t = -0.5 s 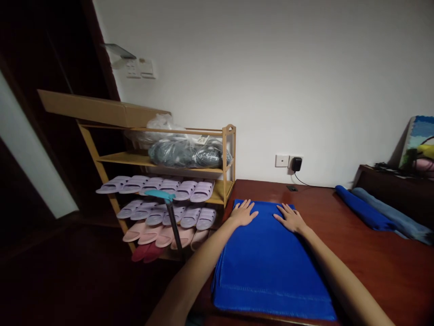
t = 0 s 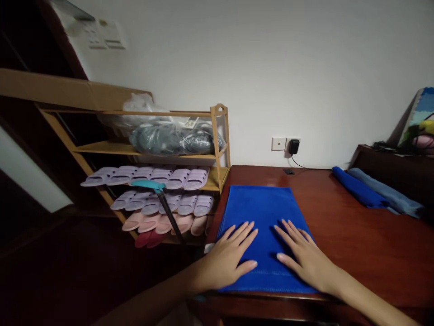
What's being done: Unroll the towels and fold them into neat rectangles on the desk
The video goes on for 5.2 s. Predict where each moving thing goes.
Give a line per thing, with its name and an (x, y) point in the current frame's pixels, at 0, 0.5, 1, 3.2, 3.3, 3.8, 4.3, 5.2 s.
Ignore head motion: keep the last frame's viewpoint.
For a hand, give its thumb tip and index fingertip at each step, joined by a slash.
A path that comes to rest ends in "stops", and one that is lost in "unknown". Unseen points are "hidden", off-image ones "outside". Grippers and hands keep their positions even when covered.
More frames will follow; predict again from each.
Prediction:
flat blue towel: (263, 232) (262, 224) (263, 223) (255, 187) stops
rolled bright blue towel: (358, 187) (358, 187) (358, 187) (358, 209) (357, 227) (334, 266) (293, 271) (271, 262)
left hand: (255, 263)/(261, 232) (248, 260)/(255, 234) (235, 295)/(245, 258) unknown
right hand: (279, 255)/(275, 227) (282, 261)/(277, 231) (302, 309)/(294, 260) (334, 232)/(343, 239) (329, 246)/(338, 252) (327, 264)/(325, 238) (336, 267)/(316, 241) (273, 192)/(276, 191)

